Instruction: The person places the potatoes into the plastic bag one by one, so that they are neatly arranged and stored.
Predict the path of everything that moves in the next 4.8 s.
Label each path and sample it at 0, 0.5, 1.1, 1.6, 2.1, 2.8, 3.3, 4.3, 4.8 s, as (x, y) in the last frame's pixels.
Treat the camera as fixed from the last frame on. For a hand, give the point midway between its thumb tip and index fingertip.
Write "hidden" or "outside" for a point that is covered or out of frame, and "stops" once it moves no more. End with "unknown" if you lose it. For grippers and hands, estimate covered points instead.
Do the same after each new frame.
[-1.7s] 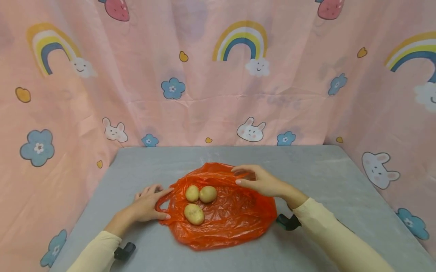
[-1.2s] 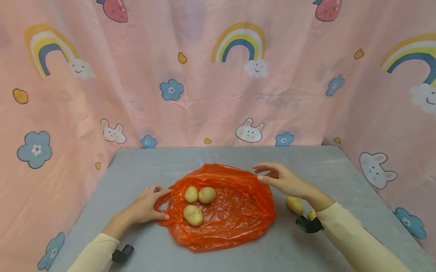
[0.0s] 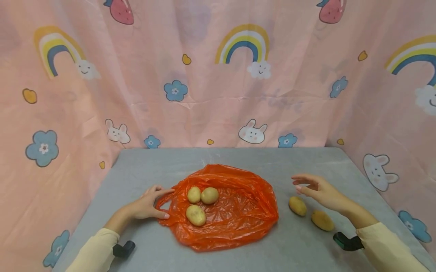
pale yellow oval potato: (322, 221) (322, 221) (322, 221) (323, 220) (321, 219) (318, 202) (307, 197) (282, 193) (268, 188)
right hand: (298, 181) (316, 191) (319, 211) (323, 216) (323, 215) (320, 199) (310, 194) (284, 192) (271, 188)

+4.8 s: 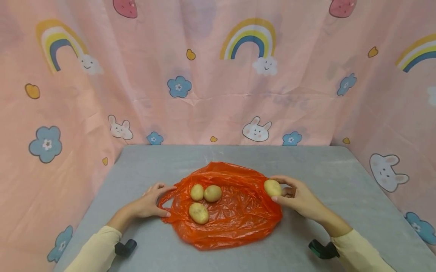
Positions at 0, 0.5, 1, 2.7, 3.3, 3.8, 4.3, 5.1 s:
pale yellow oval potato: (273, 188) (262, 183) (245, 181) (215, 210) stops
right hand: (275, 187) (264, 184) (247, 181) (219, 209) (220, 210) (220, 210) (223, 208) (242, 199)

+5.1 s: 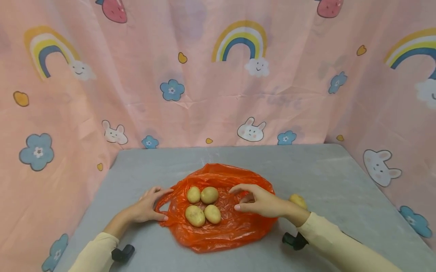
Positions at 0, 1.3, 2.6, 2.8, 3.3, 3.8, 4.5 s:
pale yellow oval potato: (298, 202) (298, 202) (297, 204) (297, 204) (297, 203) (297, 202) (290, 195)
right hand: (238, 200) (289, 188) (299, 202) (299, 204) (298, 204) (298, 201) (292, 193)

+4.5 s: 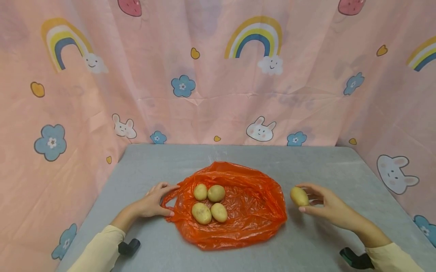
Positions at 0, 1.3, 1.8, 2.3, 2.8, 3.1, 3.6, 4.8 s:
pale yellow oval potato: (300, 197) (264, 195) (241, 198) (234, 187) (228, 182) (230, 189) (231, 201) hidden
right hand: (301, 195) (266, 195) (245, 198) (238, 187) (231, 182) (234, 190) (236, 201) unknown

